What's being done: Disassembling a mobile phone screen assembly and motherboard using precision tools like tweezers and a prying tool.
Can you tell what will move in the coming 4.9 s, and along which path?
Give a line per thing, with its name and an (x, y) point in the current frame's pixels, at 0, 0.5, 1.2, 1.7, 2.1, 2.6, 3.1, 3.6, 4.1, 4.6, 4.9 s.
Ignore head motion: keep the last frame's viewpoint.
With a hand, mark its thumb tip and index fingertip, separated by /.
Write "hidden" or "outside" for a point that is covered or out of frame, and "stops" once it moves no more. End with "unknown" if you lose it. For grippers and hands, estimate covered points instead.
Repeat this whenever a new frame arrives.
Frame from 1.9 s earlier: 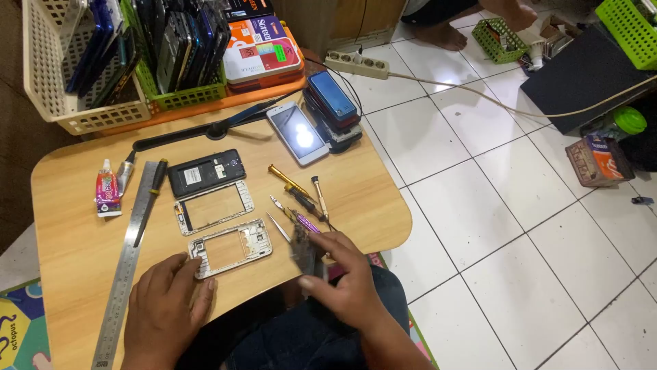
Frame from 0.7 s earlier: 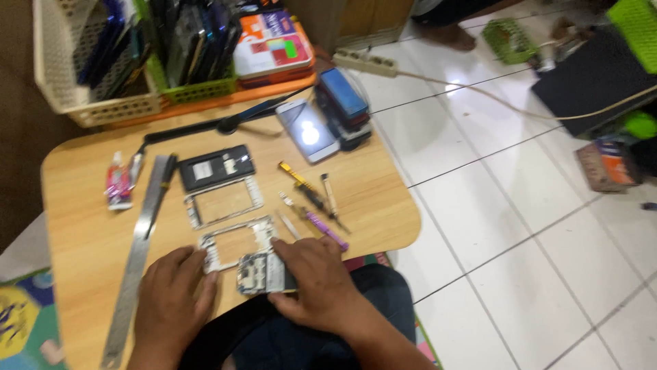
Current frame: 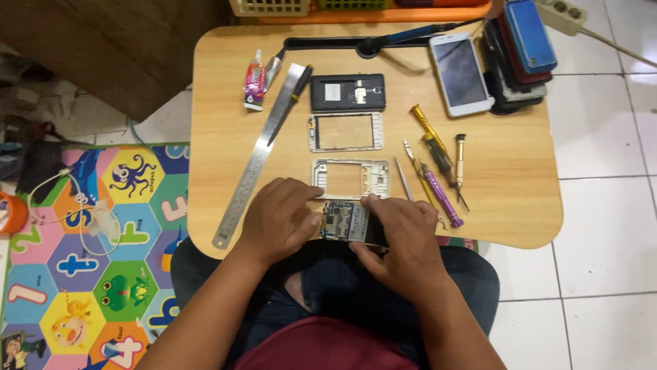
phone motherboard and screen assembly: (354, 223) (354, 236) (342, 227) (341, 225) (320, 231) (322, 226) (341, 215) (342, 218) (345, 226) stops
silver tweezers: (403, 180) (403, 180) (403, 180) (403, 180) (403, 180) (403, 180) (403, 180) (403, 180) (404, 199) (461, 226) (441, 213)
left hand: (322, 218)/(323, 193) (321, 235)/(326, 203) (312, 231)/(316, 202) (304, 225)/(311, 197) (289, 239)/(291, 201) (291, 232)/(293, 198) (312, 218)/(310, 187) (312, 246)/(316, 199) (322, 244)/(317, 212) stops
right hand: (356, 242)/(368, 194) (351, 269)/(377, 205) (450, 208)/(452, 199) (425, 219)/(424, 212) (390, 203)/(387, 195) (376, 187)/(374, 182) (435, 211)/(431, 213) (410, 226)/(414, 217) (434, 235)/(419, 223) (507, 236)/(521, 234) (476, 211)/(471, 210)

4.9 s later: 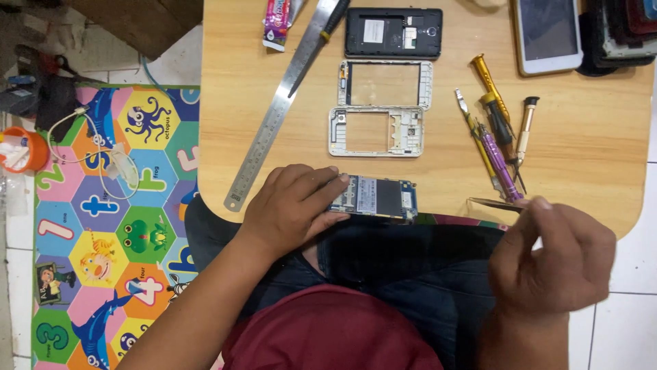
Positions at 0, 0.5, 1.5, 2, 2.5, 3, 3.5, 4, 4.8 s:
silver tweezers: (505, 207) (470, 207) (395, 155) (330, 161) (402, 191) hidden (417, 192) (448, 213) hidden
left hand: (346, 214)/(344, 182) (343, 216)/(341, 180) (334, 221)/(329, 176) (339, 228)/(343, 179) (340, 211)/(348, 173) (340, 194)/(348, 188) (341, 199)/(344, 202) (345, 206)/(345, 206) (352, 214)/(354, 166)
right hand: (546, 204)/(540, 202) (505, 204)/(506, 199) (450, 185)/(449, 176) (431, 214)/(423, 205) (371, 227)/(386, 186) (378, 218)/(391, 194) (377, 230)/(390, 192) (381, 219)/(395, 195) (456, 193)/(459, 175)

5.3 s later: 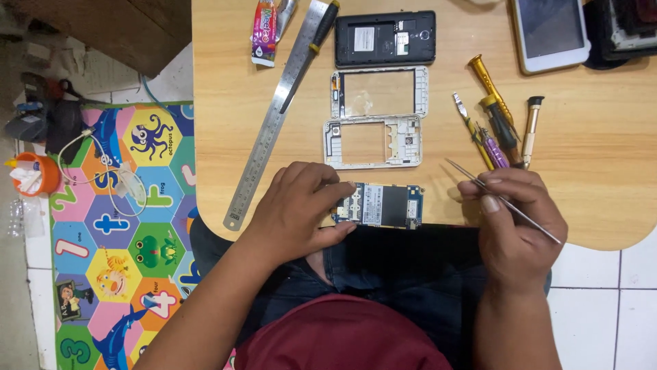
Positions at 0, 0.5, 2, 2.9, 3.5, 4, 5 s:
phone motherboard and screen assembly: (379, 206) (376, 204) (378, 212) (377, 220) (370, 218) (381, 209) (377, 186)
silver tweezers: (504, 201) (498, 198) (494, 213) (429, 222) (434, 227) (431, 238) (502, 217)
left hand: (349, 227)/(350, 192) (350, 235)/(356, 181) (362, 231)/(354, 187) (359, 230)/(358, 211) (347, 219)/(348, 205) (342, 212)/(337, 218) (352, 219)/(341, 174)
right hand: (487, 196)/(489, 189) (479, 198)/(486, 193) (480, 213)/(482, 208) (402, 217)/(406, 212) (409, 220)/(410, 217) (406, 232)/(407, 232) (478, 208)/(475, 195)

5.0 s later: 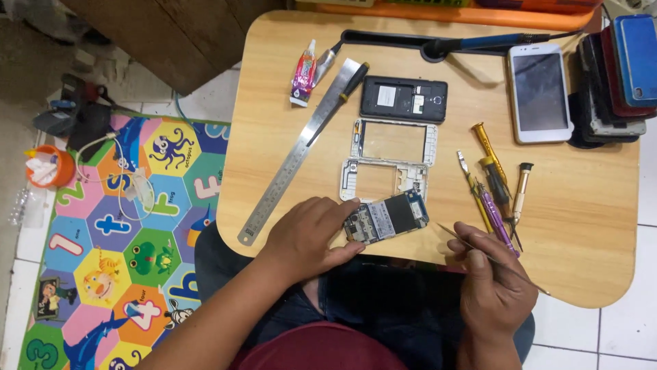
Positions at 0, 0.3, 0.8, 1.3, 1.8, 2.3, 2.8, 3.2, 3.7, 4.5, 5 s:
phone motherboard and screen assembly: (386, 218) (388, 223) (393, 225) stops
silver tweezers: (494, 260) (496, 270) (475, 286) (459, 229) (458, 232) (458, 232) (458, 232) (458, 232) (454, 227) (418, 295) (431, 321)
purple screwdriver: (497, 220) (497, 220) (497, 220) (497, 220) (491, 211) (518, 205) (530, 215) (489, 213) (490, 222) stops
left hand: (360, 245)/(355, 203) (361, 260)/(358, 206) (363, 252)/(365, 212) (362, 250)/(365, 223) (360, 250)/(363, 225) (366, 254)/(367, 225) (367, 252)/(368, 224) (365, 252)/(366, 224) (364, 253)/(364, 222) (376, 289)/(381, 258) (388, 307)/(388, 298)
right hand: (474, 249)/(471, 237) (476, 258)/(476, 250) (460, 267)/(459, 264) (461, 224)/(450, 228) (496, 226)/(500, 209) (526, 218)/(526, 198) (532, 226)/(537, 204) (499, 216)/(507, 209) (453, 248)/(446, 258) (430, 310)/(422, 289) (417, 322)/(420, 317)

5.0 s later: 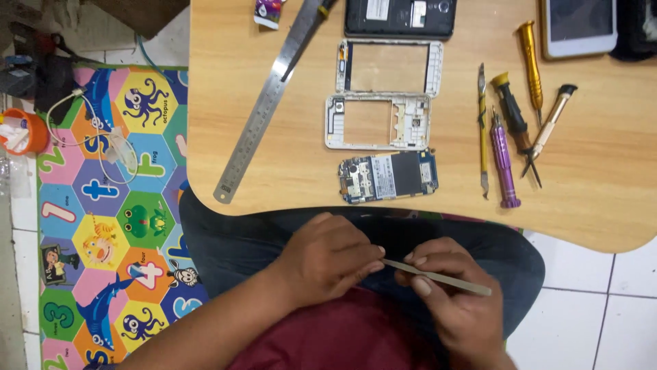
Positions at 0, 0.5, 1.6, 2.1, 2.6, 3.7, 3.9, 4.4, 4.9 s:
silver tweezers: (431, 275) (419, 276) (453, 212) (441, 195) (436, 202) (381, 256) (406, 259) (447, 259) (451, 263)
white phone mid-frame: (377, 122) (377, 122) (377, 122) (377, 122) (377, 122) (377, 122) (377, 122) (391, 123) (395, 121)
left hand: (381, 263)/(381, 253) (372, 263)/(373, 255) (360, 206)/(357, 155) (360, 206)/(356, 163) (353, 210)/(349, 169) (340, 191)/(338, 183) (338, 187)/(337, 183) (336, 180)/(334, 175) (341, 184)/(338, 178)
right hand: (415, 278)/(419, 272) (403, 278)/(408, 268) (439, 204)/(442, 204) (435, 186)/(435, 189) (423, 192)/(419, 204) (373, 254)/(372, 250) (394, 256)/(396, 245) (432, 257)/(443, 252) (440, 262)/(448, 256)

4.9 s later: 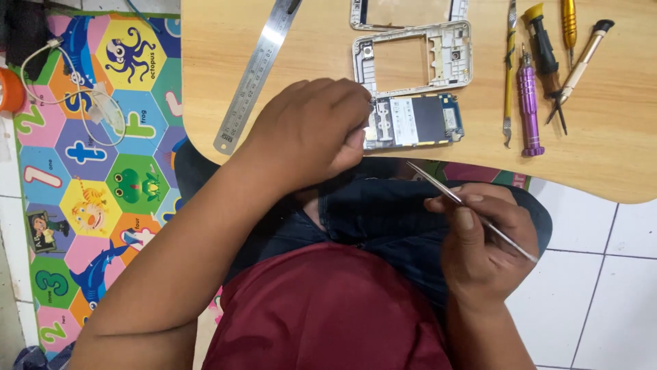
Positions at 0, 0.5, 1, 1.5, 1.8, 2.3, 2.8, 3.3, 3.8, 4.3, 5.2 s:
phone motherboard and screen assembly: (412, 121) (410, 126) (412, 132) (405, 134) stops
silver tweezers: (472, 212) (487, 214) (512, 212) (495, 241) (485, 250) (476, 231) (469, 197) (449, 188) (418, 160) (398, 135) (374, 127)
left hand: (353, 131)/(351, 123) (389, 158)/(392, 133) (425, 153)/(431, 139) (439, 208)/(439, 206) (424, 223)/(428, 221) (388, 186)/(384, 157) (384, 174)/(372, 114) (385, 190)/(392, 182) (364, 171)/(367, 173) (340, 151)/(347, 155) (330, 142)/(334, 146)
right hand: (462, 209)/(470, 203) (471, 210)/(482, 208) (496, 207)/(503, 203) (468, 231)/(472, 231) (460, 241)/(459, 243) (457, 231)/(455, 228) (465, 199)/(464, 191) (614, 237)/(483, 178) (598, 227)/(570, 241) (596, 214)/(563, 214) outside/(652, 147)

